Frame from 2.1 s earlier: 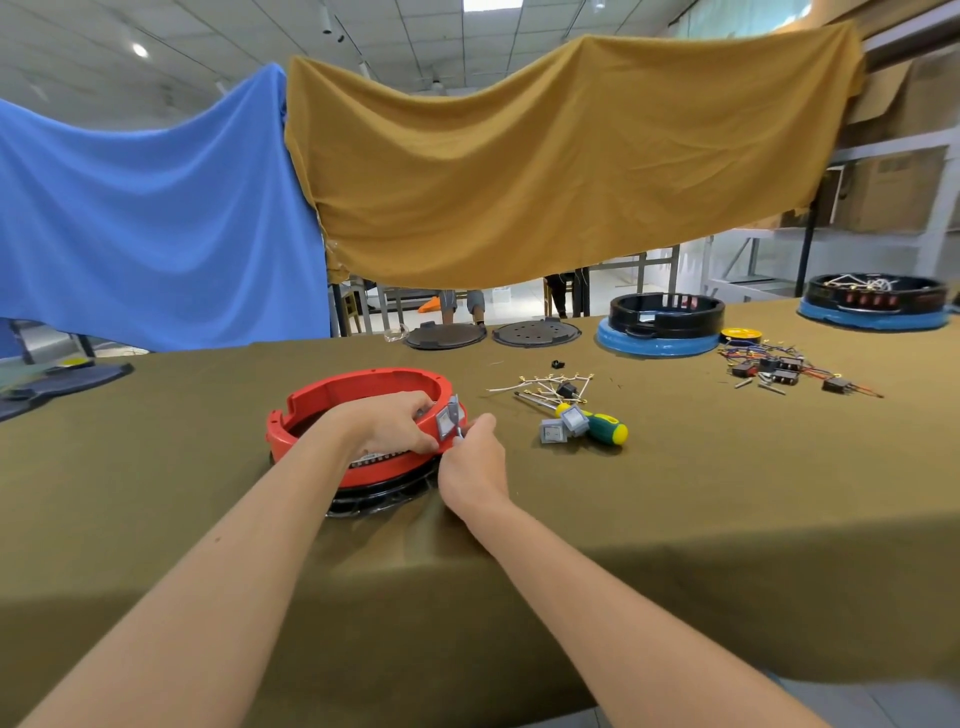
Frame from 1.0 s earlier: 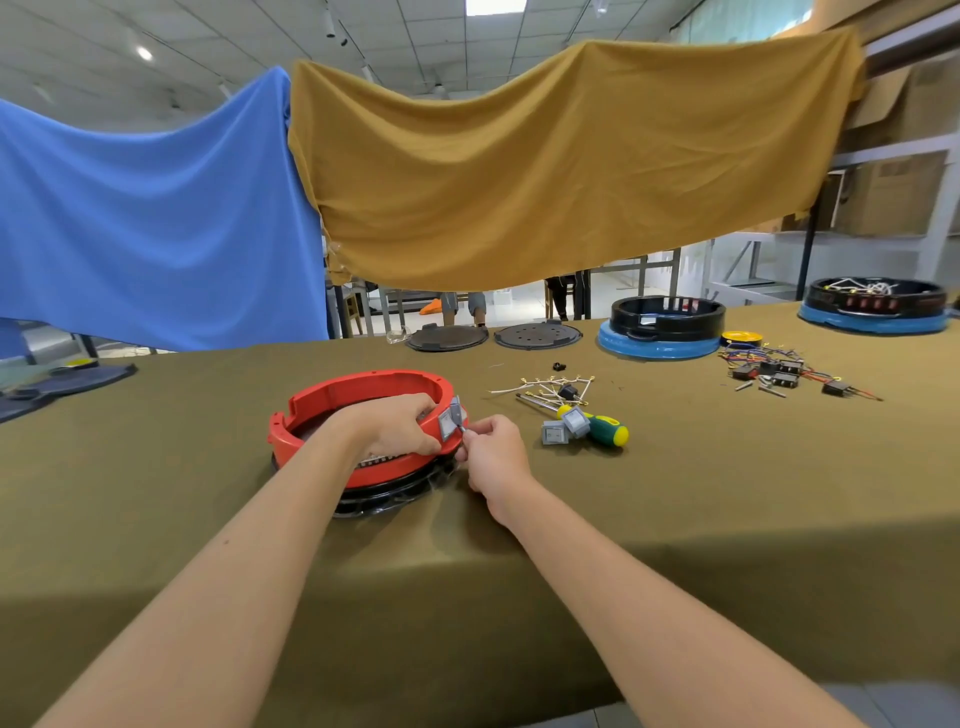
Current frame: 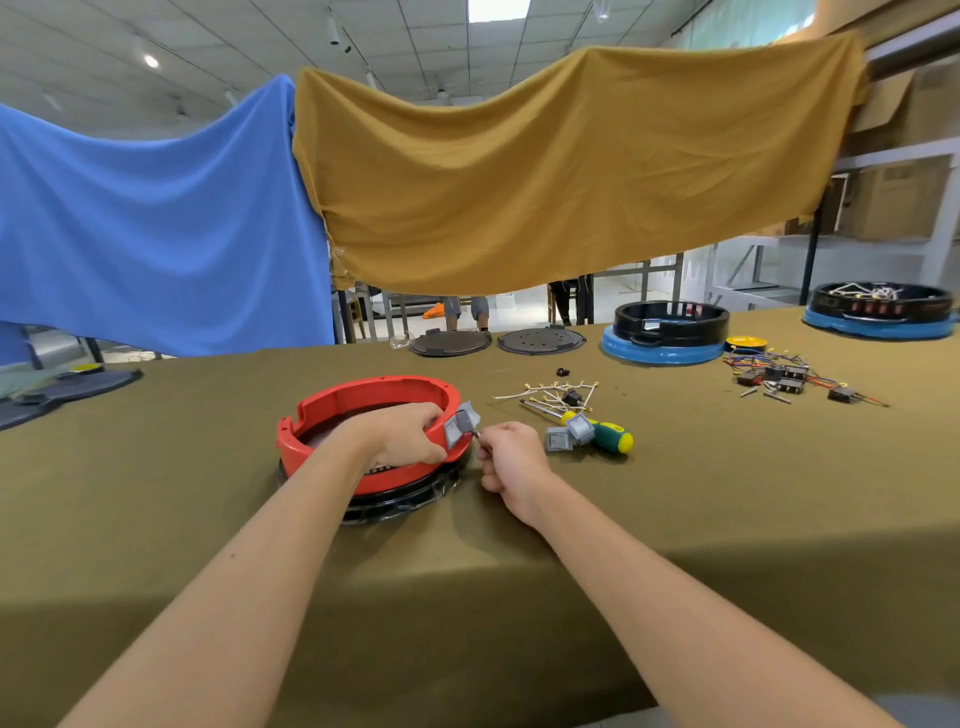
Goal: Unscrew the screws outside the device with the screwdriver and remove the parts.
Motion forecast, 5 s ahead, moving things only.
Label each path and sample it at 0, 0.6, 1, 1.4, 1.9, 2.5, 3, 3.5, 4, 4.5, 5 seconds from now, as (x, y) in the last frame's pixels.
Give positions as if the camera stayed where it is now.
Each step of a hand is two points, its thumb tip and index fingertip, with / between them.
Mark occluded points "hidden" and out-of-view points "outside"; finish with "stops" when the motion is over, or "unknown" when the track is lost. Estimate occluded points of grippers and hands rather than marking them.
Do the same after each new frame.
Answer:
red ring housing on black base: (372, 447) (375, 444) (379, 442) (391, 440) (429, 429) (435, 429) (444, 427) stops
thin gray metal pry tool: (475, 432) (507, 411) (537, 413) (545, 404) (555, 403) (544, 392) (482, 384) (470, 380) (457, 376) (456, 379) (450, 380)
small gray socket block: (466, 417) (497, 414) hidden hidden hidden hidden hidden hidden hidden hidden hidden
left hand: (445, 453)/(443, 415) (439, 447)/(443, 438) (447, 438)/(439, 422) (453, 443)/(432, 438) (460, 434)/(457, 423) (456, 439)/(458, 419) (459, 438)/(454, 417) stops
right hand: (490, 448)/(482, 439) (480, 418)/(493, 417) (541, 416)/(545, 393) (540, 407)/(536, 398) (535, 405)/(536, 391) (547, 383)/(531, 389) (478, 371)/(476, 382) (460, 368)/(460, 375) (442, 363)/(452, 376) (441, 363)/(454, 379) (434, 367)/(448, 378)

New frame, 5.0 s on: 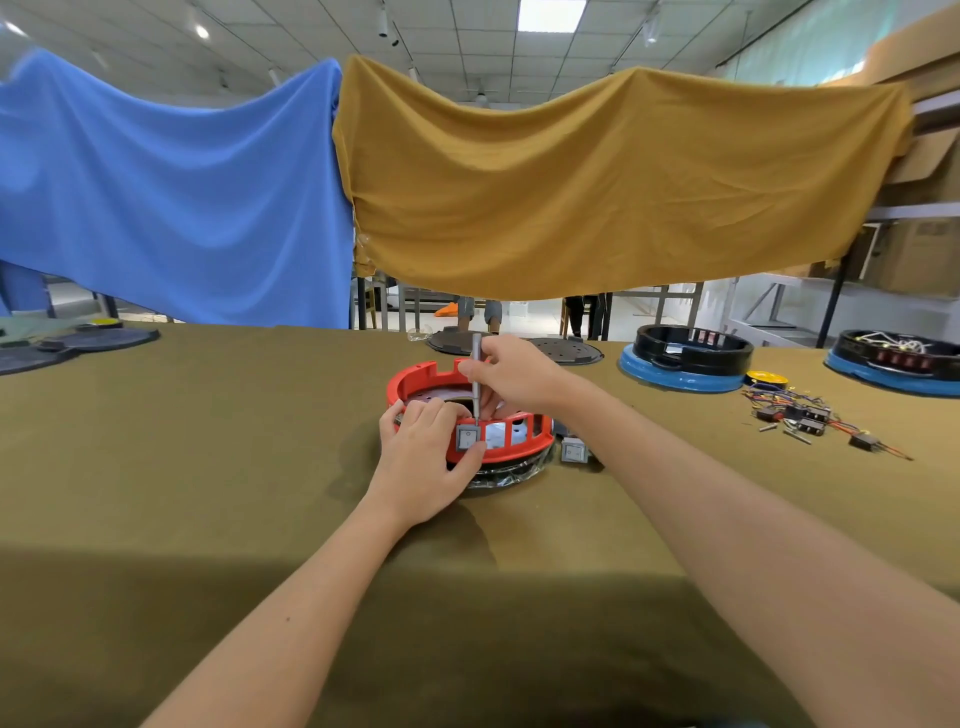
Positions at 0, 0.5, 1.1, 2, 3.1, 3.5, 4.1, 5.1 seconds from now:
thin gray metal pry tool: (475, 377) (471, 379) (470, 379) (483, 385) (487, 390) stops
right hand: (461, 362)/(473, 375) (457, 364)/(469, 378) (457, 365)/(466, 379) (473, 363)/(477, 383) (478, 370)/(480, 388) (486, 371)/(483, 387) (485, 375)/(483, 392) (483, 373)/(480, 394)

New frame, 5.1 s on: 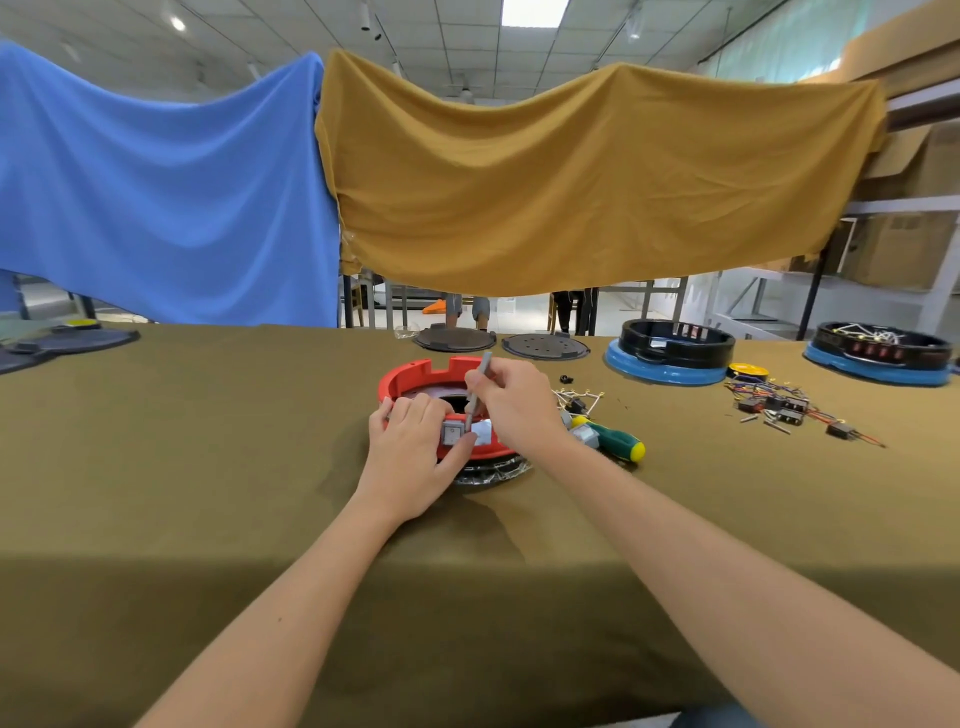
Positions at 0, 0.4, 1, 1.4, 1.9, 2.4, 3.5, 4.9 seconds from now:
thin gray metal pry tool: (477, 390) (473, 388) (450, 374) (443, 375) (436, 378) (445, 381) (473, 371) (468, 383)
left hand: (468, 430)/(450, 424) (468, 432)/(451, 423) (466, 436)/(442, 412) (465, 438)/(429, 407) (468, 439)/(430, 416) (468, 439)/(430, 418) (470, 437)/(433, 415) (457, 426)/(440, 417)
right hand: (469, 369)/(467, 390) (460, 365)/(464, 389) (438, 362)/(443, 382) (430, 357)/(437, 376) (419, 360)/(441, 379) (432, 367)/(440, 387) (461, 355)/(463, 372) (457, 362)/(460, 383)

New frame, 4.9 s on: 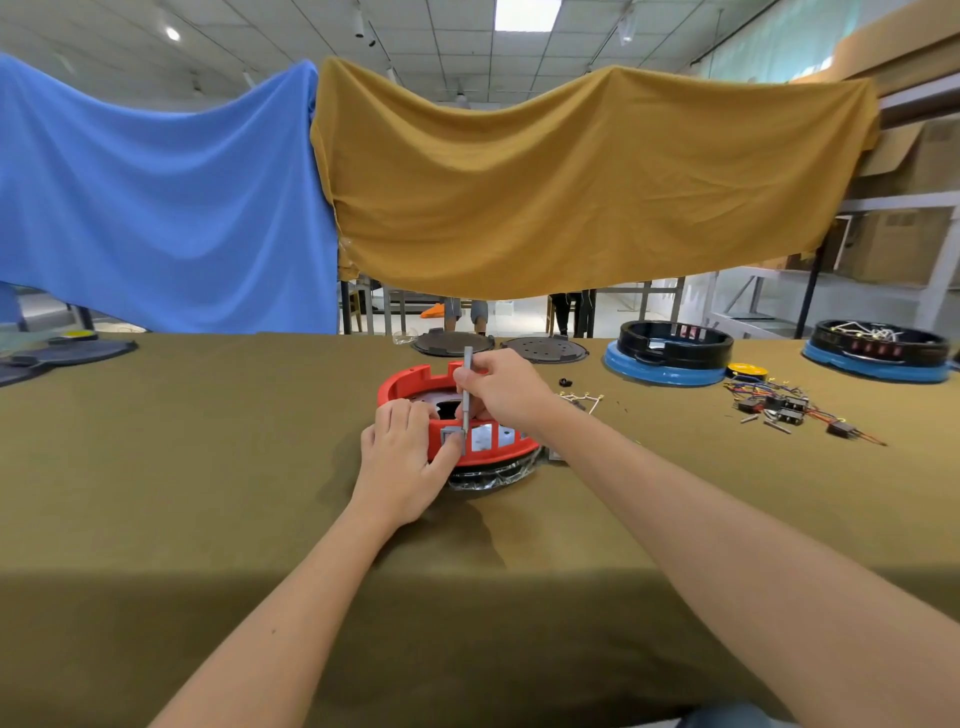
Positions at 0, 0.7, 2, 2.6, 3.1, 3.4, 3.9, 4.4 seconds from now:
thin gray metal pry tool: (466, 389) (446, 384) (445, 386) (444, 385) (438, 393) (442, 386) (491, 382) (475, 384)
left hand: (456, 433)/(440, 423) (468, 445)/(436, 422) (470, 445)/(432, 426) (472, 445)/(432, 426) (475, 447)/(435, 426) (476, 446)/(436, 426) (456, 440)/(444, 433) (456, 439)/(446, 437)
right hand: (455, 368)/(458, 390) (435, 367)/(440, 386) (433, 370)/(437, 386) (430, 368)/(442, 387) (420, 374)/(440, 392) (425, 368)/(444, 388) (484, 366)/(482, 380) (465, 363)/(470, 386)

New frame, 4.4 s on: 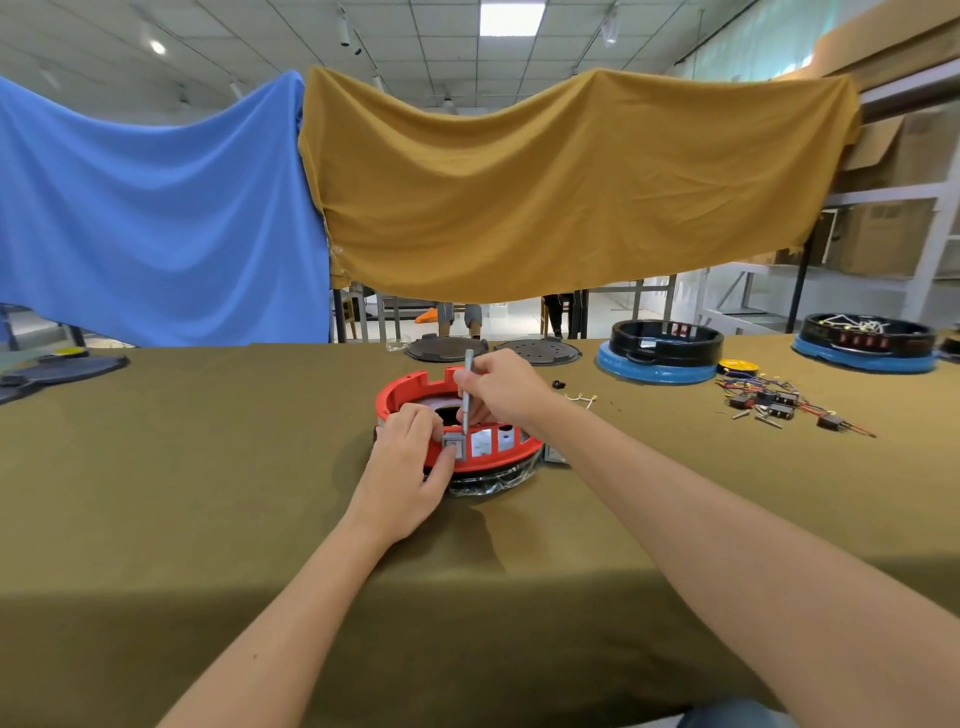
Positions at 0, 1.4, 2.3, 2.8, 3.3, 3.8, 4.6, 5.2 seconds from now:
red ring housing on black base: (459, 431) (454, 434) (406, 440) (380, 442) (378, 447) stops
thin gray metal pry tool: (466, 390) (471, 397) (505, 416) (492, 449) (477, 447) (476, 445) (464, 446) hidden
small gray socket block: (454, 444) (453, 446) (468, 438) (467, 427) stops
left hand: (449, 446)/(439, 444) (449, 445)/(437, 444) (442, 437)/(432, 438) (436, 440)/(416, 455) (453, 430)/(447, 422) (456, 438)/(459, 427) (455, 455)/(447, 417) (455, 453)/(448, 423)
right hand: (455, 370)/(461, 392) (465, 373)/(458, 391) (515, 421)/(518, 418) (495, 447)/(489, 447) (483, 441)/(479, 444) (481, 448)/(476, 448) (462, 467)/(467, 456) (465, 472)/(473, 434)

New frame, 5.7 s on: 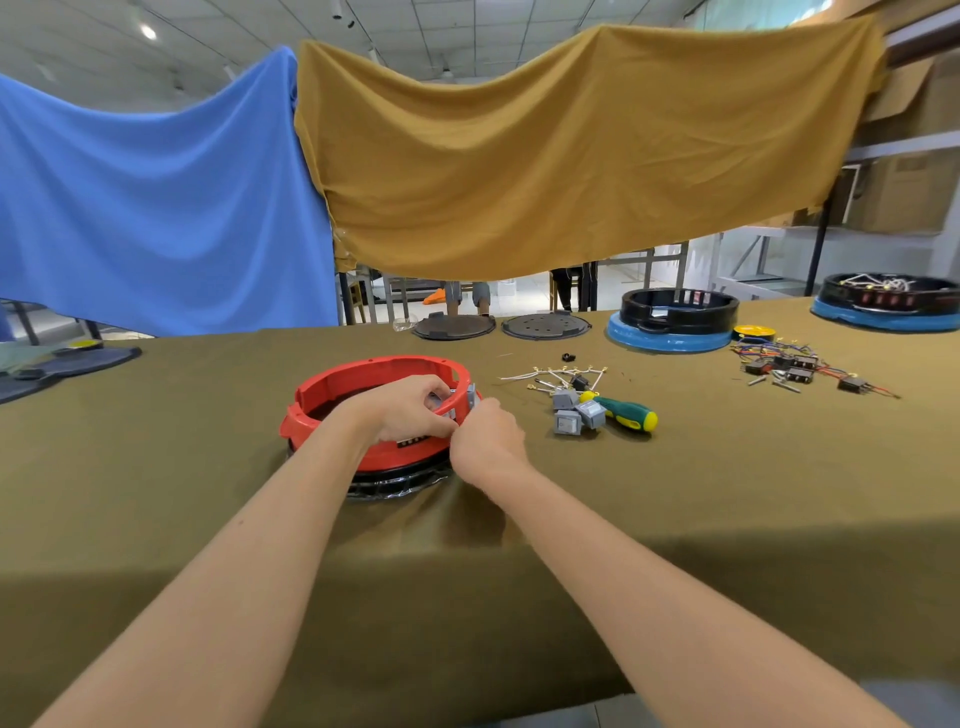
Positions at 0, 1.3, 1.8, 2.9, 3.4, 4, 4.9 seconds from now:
thin gray metal pry tool: hidden hidden hidden hidden hidden (518, 395) (559, 383)
small gray socket block: (471, 395) (473, 399) hidden (470, 391) (474, 397) (480, 397) (545, 400)
left hand: (464, 429)/(456, 398) (463, 427)/(455, 395) (457, 430)/(455, 402) (460, 427)/(455, 403) (461, 430)/(460, 403) (459, 430)/(468, 411) (467, 425)/(456, 420)
right hand: (467, 430)/(480, 415) (463, 435)/(473, 428) (464, 412)/(462, 411) (461, 439)/(476, 406) (480, 441)/(486, 416) (477, 403)/(503, 375) (564, 390)/(558, 379)

